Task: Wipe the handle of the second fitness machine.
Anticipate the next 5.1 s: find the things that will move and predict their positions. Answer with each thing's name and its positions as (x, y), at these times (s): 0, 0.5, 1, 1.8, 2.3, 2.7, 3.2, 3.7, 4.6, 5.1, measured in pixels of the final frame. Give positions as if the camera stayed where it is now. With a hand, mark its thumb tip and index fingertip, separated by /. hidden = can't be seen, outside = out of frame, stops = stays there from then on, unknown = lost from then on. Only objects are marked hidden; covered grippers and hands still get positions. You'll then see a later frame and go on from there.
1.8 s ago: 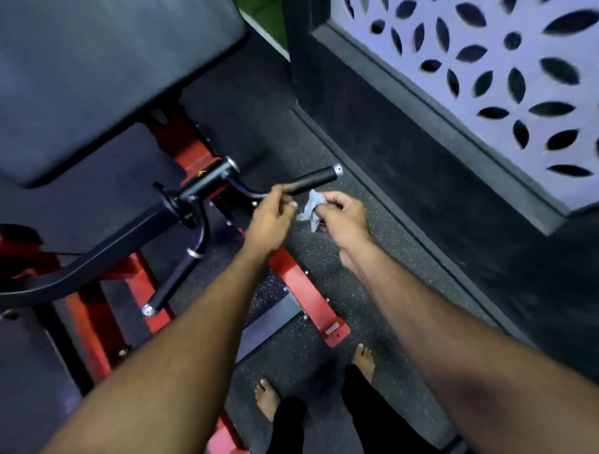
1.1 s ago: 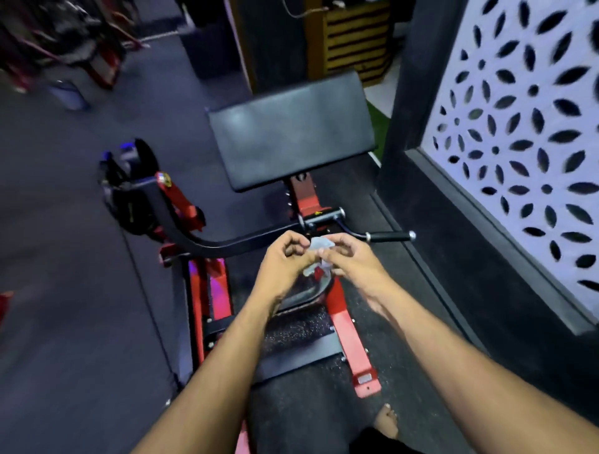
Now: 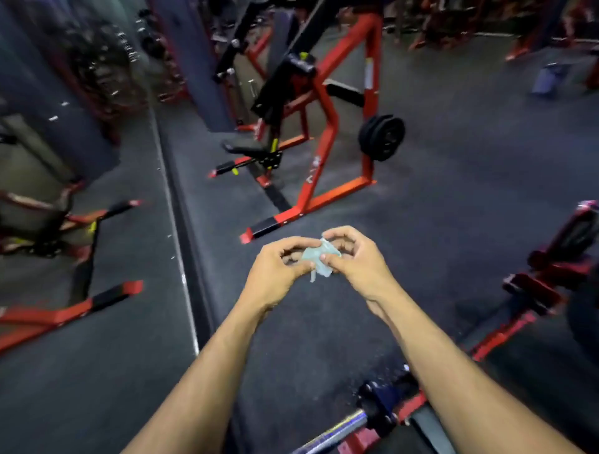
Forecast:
small pale blue-grey wipe: (320, 257) (189, 276) (204, 225) (211, 135) (192, 101) (196, 94) (194, 89) (197, 83) (245, 82) (256, 93)
left hand: (314, 267)/(322, 245) (187, 278)/(187, 265) (194, 228)/(198, 226) (209, 141)/(211, 126) (190, 106)/(188, 95) (197, 101)/(196, 90) (193, 96)/(194, 85) (196, 90)/(198, 78) (242, 80)/(249, 71) (255, 92)/(260, 90)
right hand: (324, 260)/(323, 241) (194, 275)/(192, 267) (208, 225)/(210, 218) (215, 133)/(214, 132) (196, 101)/(196, 101) (196, 91)/(199, 92) (194, 85)/(196, 88) (197, 79)/(199, 81) (246, 83)/(245, 79) (252, 95)/(260, 92)

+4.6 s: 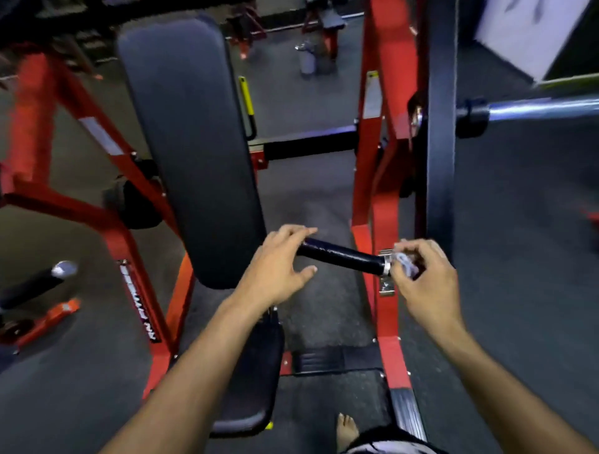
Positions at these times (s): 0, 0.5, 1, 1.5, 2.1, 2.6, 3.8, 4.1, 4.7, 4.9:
small pale blue-grey wipe: (405, 265) (383, 261) hidden hidden hidden (369, 257) hidden hidden (390, 289) (381, 269)
left hand: (315, 267)/(314, 226) (317, 261)/(316, 245) (317, 258)/(315, 249) (319, 260)/(318, 250) (319, 261)/(318, 252) (319, 261)/(319, 250) (332, 266)/(331, 250) (330, 266)/(328, 250) (333, 266)/(332, 250) (333, 265)/(335, 253)
right hand: (396, 264)/(394, 256) (352, 275)/(365, 249) (362, 243)/(372, 259) (365, 247)/(370, 262) (360, 254)/(368, 289) (359, 267)/(373, 251) (365, 238)/(370, 252) (359, 240)/(366, 263) (394, 287)/(404, 272) (381, 264)/(384, 256)

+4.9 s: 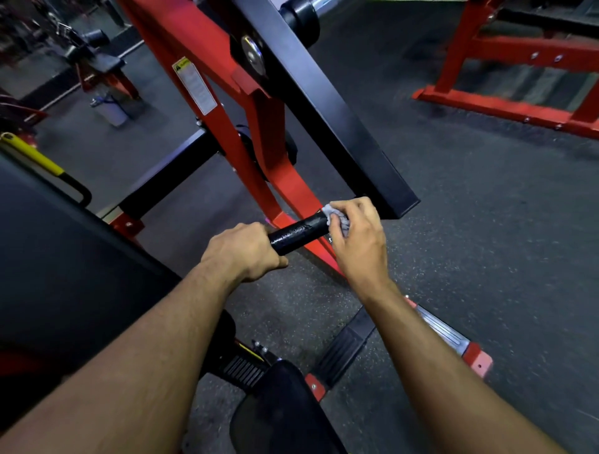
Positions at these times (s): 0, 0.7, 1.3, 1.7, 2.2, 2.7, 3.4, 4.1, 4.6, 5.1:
small pale blue-grey wipe: (337, 218) (326, 216) (321, 214) (318, 213) (330, 236) (327, 239) (324, 227) (321, 211) stops
left hand: (288, 256)/(280, 242) (289, 257)/(273, 244) stops
right hand: (332, 213)/(329, 204) (327, 214)/(325, 211) (308, 217)/(301, 216) (318, 209)/(319, 211) (334, 233)/(339, 228) (329, 238)/(336, 232) (321, 230)/(317, 219) (327, 210)/(318, 210) (309, 222)/(299, 218) (327, 213)/(317, 209)

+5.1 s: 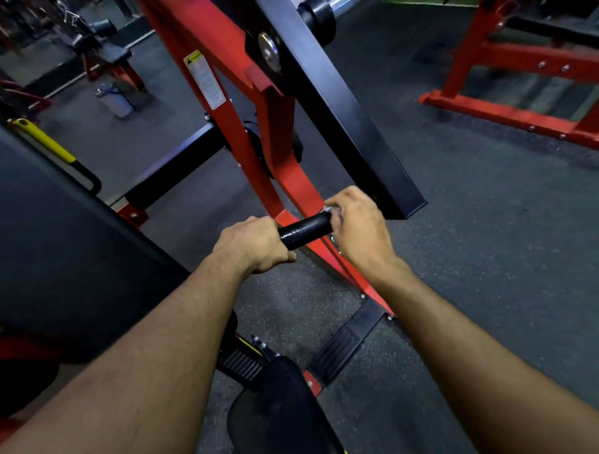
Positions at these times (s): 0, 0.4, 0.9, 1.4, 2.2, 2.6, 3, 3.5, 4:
small pale blue-grey wipe: (330, 210) (322, 207) hidden hidden hidden hidden (360, 212) (347, 223) (335, 234)
right hand: (336, 210)/(326, 206) (323, 203)/(316, 201) (288, 211)/(326, 227) (311, 214)/(323, 221) (321, 207)/(323, 218) (295, 206)/(326, 216) (365, 215)/(353, 203) (373, 213)/(326, 199) (335, 234)/(334, 223)

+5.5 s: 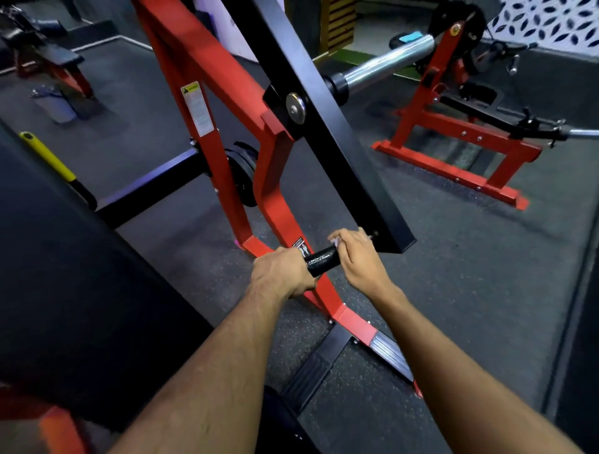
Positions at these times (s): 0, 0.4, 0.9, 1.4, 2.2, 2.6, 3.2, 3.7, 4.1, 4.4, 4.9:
small pale blue-grey wipe: (336, 242) (363, 250) (326, 258) (309, 266) (322, 259) (315, 260) (341, 244) (307, 258) (304, 263) (299, 264) (324, 267)
left hand: (312, 276)/(294, 262) (331, 262)/(309, 252) (277, 256)/(278, 269) (269, 262)/(273, 272) (271, 257)/(276, 270) (271, 258)/(277, 268) (268, 260)/(277, 268) (268, 259)/(277, 265) (268, 259)/(276, 257) (269, 257)/(265, 240) (287, 252)/(287, 231)
right hand: (341, 240)/(333, 247) (366, 252)/(358, 244) (325, 257)/(318, 253) (313, 273)/(304, 261) (330, 268)/(325, 256) (315, 266)/(310, 259) (348, 253)/(343, 249) (318, 265)/(306, 259) (306, 268)/(300, 259) (313, 274)/(295, 262) (318, 278)/(318, 270)

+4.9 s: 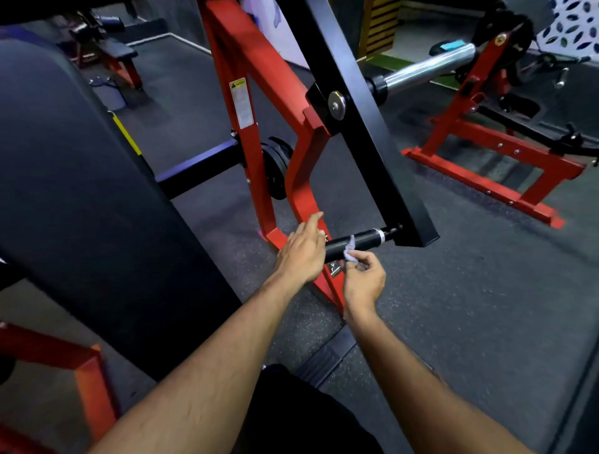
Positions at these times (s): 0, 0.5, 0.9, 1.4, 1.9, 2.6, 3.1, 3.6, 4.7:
small pale blue-grey wipe: (350, 251) (380, 244) (322, 267) (355, 259) (359, 233) (342, 238) (341, 228) (360, 230) (330, 246)
left hand: (318, 232)/(319, 215) (318, 227)/(319, 210) (319, 227)/(321, 210) (315, 227)/(320, 209) (312, 228)/(315, 209) (328, 232)/(324, 218) (341, 234)/(335, 204) (351, 237)/(337, 213) (287, 212)/(282, 208)
right hand: (343, 260)/(344, 253) (367, 257)/(376, 250) (306, 282)/(316, 275) (358, 260)/(365, 257) (365, 225)/(364, 230) (339, 231)/(331, 225) (349, 225)/(337, 209) (354, 229)/(351, 217) (335, 243)/(317, 234)

